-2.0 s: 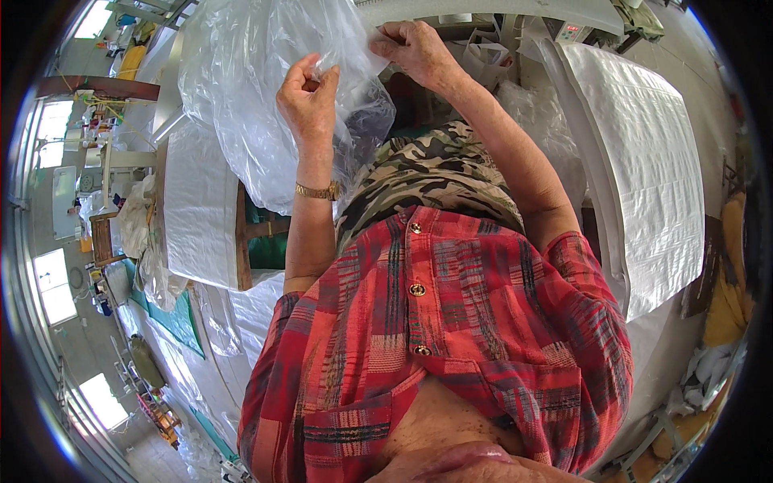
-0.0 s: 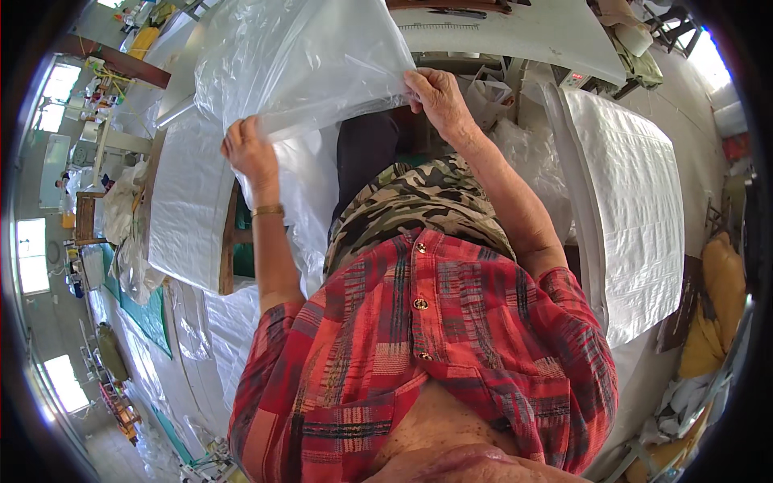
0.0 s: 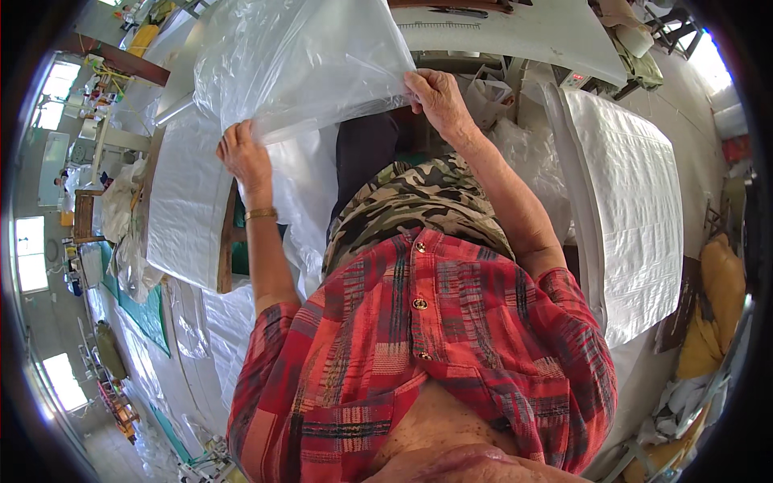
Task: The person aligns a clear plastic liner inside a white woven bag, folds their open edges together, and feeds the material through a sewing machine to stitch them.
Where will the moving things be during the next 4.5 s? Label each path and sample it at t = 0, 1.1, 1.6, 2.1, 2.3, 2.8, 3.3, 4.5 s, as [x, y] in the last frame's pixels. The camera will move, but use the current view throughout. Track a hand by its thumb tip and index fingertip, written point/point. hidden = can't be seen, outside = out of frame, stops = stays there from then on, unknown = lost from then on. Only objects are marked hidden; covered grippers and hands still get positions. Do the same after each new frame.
clear plastic liner with white woven backing: [302, 70] [298, 123] [299, 123] [290, 92] [287, 68] [282, 57] [285, 47] [270, 53]
left hand: [260, 125]/[255, 114] [401, 78]/[404, 81] [416, 104]/[417, 103] [396, 103]/[401, 85] [387, 101]/[391, 91] [376, 101]/[383, 99] [364, 82]/[373, 82] outside
right hand: [407, 72]/[409, 96] [413, 104]/[419, 102] [399, 75]/[405, 86] [395, 73]/[391, 85] [387, 77]/[386, 92] [380, 10]/outside [378, 1]/outside [378, 2]/outside

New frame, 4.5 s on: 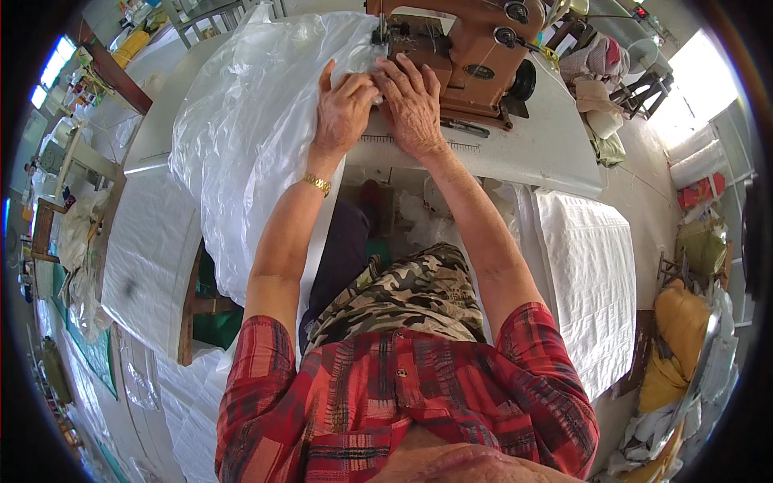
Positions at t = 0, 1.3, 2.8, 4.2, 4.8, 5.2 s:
clear plastic liner with white woven backing: [260, 139] [248, 157] [246, 144] [287, 164] [367, 191] [303, 205]
left hand: [371, 95]/[374, 94] [328, 67]/[331, 58] [310, 73]/[307, 73] [426, 131]/[400, 131] [222, 171]/[197, 167] [99, 228]/[94, 218]
right hand: [382, 99]/[377, 73] [461, 119]/[474, 114] [371, 54]/[376, 49] [340, 236]/[355, 187] [530, 208]/[517, 189] [505, 181]/[495, 173]

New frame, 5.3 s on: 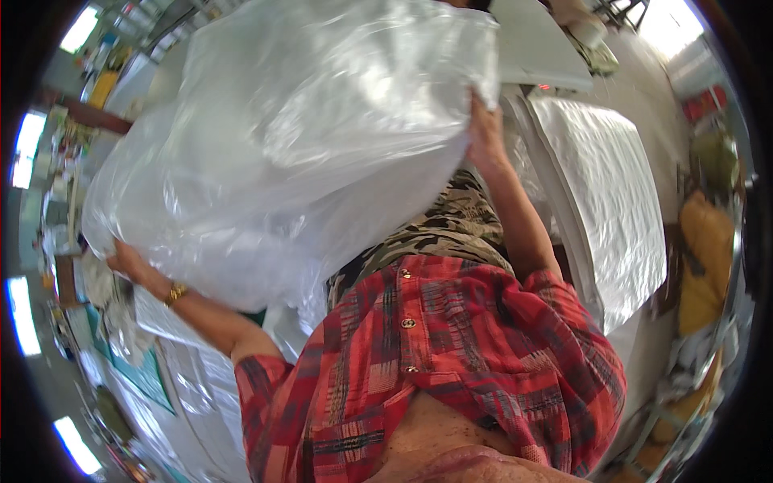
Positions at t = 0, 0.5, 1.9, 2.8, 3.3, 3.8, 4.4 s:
clear plastic liner with white woven backing: [296, 151] [305, 127] [300, 125] [296, 136] stops
white woven bag: [600, 193] [600, 193] [607, 230] [606, 204] [626, 192] [620, 213] [546, 156]
left hand: [117, 235]/[113, 233] [205, 127]/[201, 116] [291, 71]/[282, 65] [519, 253]/[537, 169] [555, 226]/[545, 152] [489, 164]/[517, 148] [221, 65]/[212, 67]
right hand: [467, 84]/[460, 84] [386, 65]/[386, 71] [602, 181]/[604, 181] [716, 160]/[718, 159] unknown

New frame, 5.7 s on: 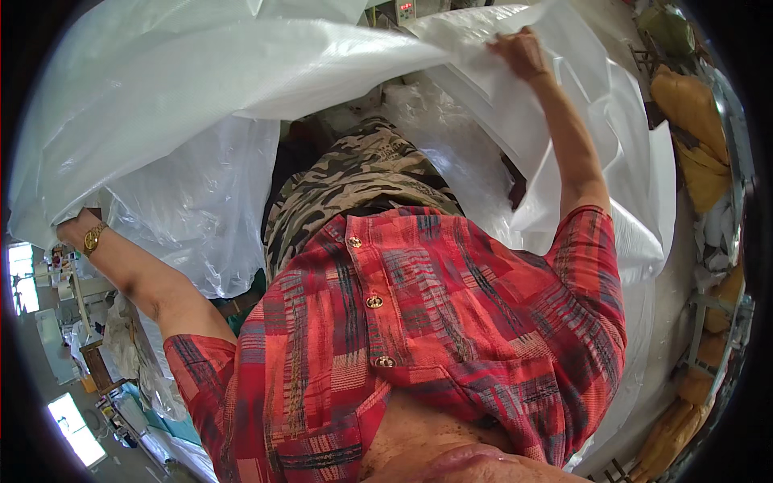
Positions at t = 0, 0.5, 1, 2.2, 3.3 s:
white woven bag: [205, 85] [181, 120] [144, 81] [160, 170] [198, 198]
white woven bag: [586, 139] [565, 41] stops
left hand: [59, 194]/[56, 207] [56, 213]/[54, 228] [48, 225]/[46, 239] [126, 146]/[128, 113] [162, 84]/[155, 98]
right hand: [491, 46]/[492, 45] [409, 112]/[406, 93] [352, 72]/[357, 80] [219, 119]/[214, 121] [246, 131]/[246, 131]

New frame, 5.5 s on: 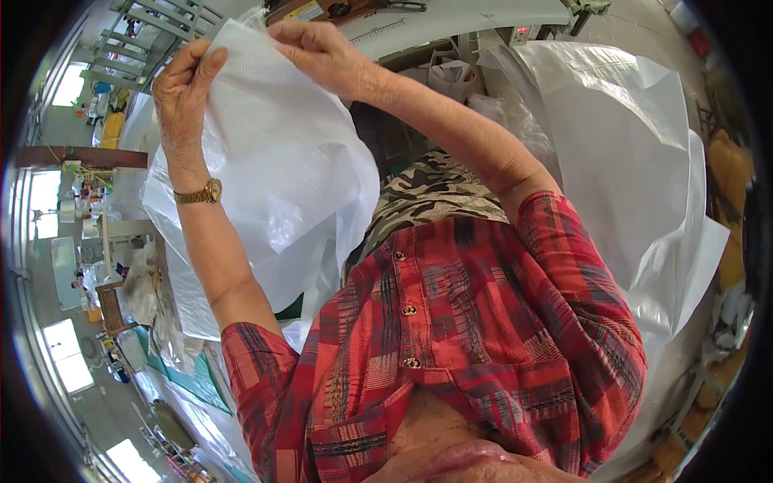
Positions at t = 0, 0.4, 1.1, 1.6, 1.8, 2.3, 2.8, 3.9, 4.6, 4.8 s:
white woven bag: [278, 169] [261, 161] [311, 148] [311, 170] [310, 172] [305, 166] [306, 158] [297, 126] [285, 127] [288, 129]
left hand: [223, 48]/[221, 47] [175, 28]/[172, 27] outside outside/[293, 8] [278, 2]/[286, 15] outside/[274, 25] outside/[295, 23] outside/[276, 14] [265, 10]/[264, 12] [266, 11]/[263, 13]
right hand: [267, 54]/[259, 44] [284, 82]/[297, 86] [297, 13]/[314, 32] [324, 37]/outside [329, 46]/[305, 6] [342, 70]/[341, 38] [307, 15]/[326, 42] [311, 15]/outside [292, 11]/[285, 5] [292, 11]/[284, 7]

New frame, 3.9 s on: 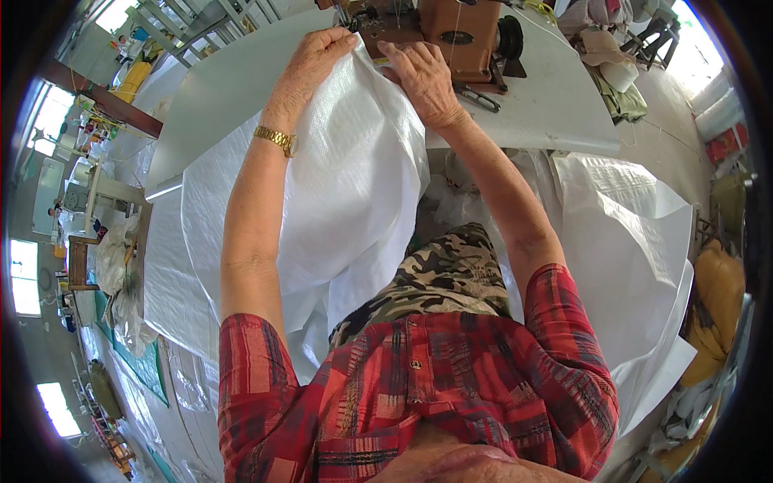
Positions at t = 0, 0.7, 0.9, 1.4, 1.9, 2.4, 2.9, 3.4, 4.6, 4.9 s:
white woven bag: [332, 193] [316, 183] [317, 183] [316, 184] [319, 184] [317, 182] [311, 181] [285, 192] [271, 225] [262, 238]
left hand: [356, 39]/[348, 54] [334, 39]/[332, 41] [333, 38]/[329, 39] [335, 32]/[333, 34] [335, 33]/[333, 34] [336, 30]/[333, 29] [332, 26]/[331, 25] [373, 235]/[342, 196] [279, 234]/[268, 231] [314, 247]/[309, 248]
right hand: [385, 72]/[378, 47] [363, 55]/[360, 46] [363, 55]/[357, 47] [367, 55]/[356, 47] [366, 57]/[353, 47] [365, 53]/[355, 37] [366, 49]/[358, 35] [365, 51]/[359, 35] [323, 289]/[328, 294] [322, 291]/[334, 298]

